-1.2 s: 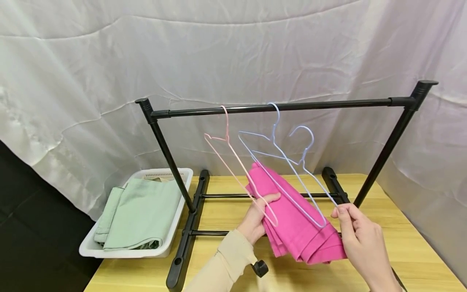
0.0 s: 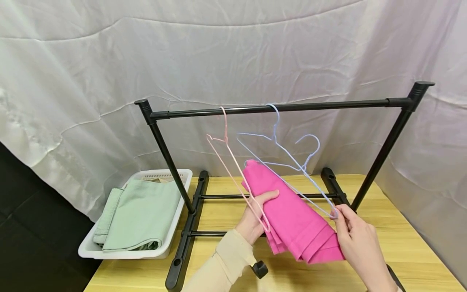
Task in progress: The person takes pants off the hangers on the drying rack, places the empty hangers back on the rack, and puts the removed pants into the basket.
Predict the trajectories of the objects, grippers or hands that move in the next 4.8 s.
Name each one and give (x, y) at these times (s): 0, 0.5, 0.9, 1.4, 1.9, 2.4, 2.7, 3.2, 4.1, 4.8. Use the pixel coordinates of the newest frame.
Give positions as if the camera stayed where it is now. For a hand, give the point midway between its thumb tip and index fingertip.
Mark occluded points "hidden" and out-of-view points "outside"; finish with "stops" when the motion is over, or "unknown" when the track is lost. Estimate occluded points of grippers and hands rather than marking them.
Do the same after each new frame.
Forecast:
pink folded pants: (290, 217) (284, 215) (280, 217) (281, 220) (283, 226) (292, 238) (293, 240) (298, 244) (270, 242) (234, 240)
light blue wire hanger: (299, 185) (302, 187) (303, 190) (301, 192) (299, 194) (298, 196) (300, 198) (305, 201) (299, 203) (316, 202)
left hand: (280, 192) (270, 189) (261, 189) (257, 192) (256, 197) (264, 203) (265, 207) (269, 214) (245, 215) (214, 210)
right hand: (333, 213) (338, 214) (339, 217) (335, 220) (331, 218) (331, 222) (334, 223) (340, 224) (333, 223) (343, 222)

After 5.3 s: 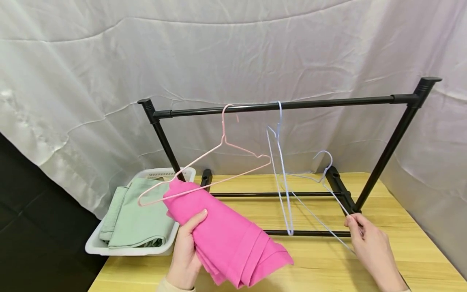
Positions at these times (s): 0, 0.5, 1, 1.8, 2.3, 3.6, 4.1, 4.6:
pink folded pants: (225, 235) (216, 248) (189, 248) (170, 242) (163, 237) hidden (136, 200) (141, 200)
left hand: (206, 207) (201, 220) (185, 229) (166, 228) (158, 217) unknown

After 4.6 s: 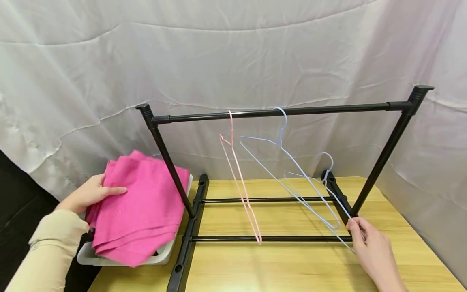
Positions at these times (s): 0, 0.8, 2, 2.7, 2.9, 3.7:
pink folded pants: (137, 207) (138, 214) (126, 211) stops
light blue wire hanger: (325, 203) (327, 202) (343, 193) (348, 171) (346, 161) (330, 163)
left hand: (125, 187) (115, 193) (168, 143) (167, 149) stops
right hand: (349, 224) (350, 223) (368, 217) (375, 199) (374, 190) (355, 184)

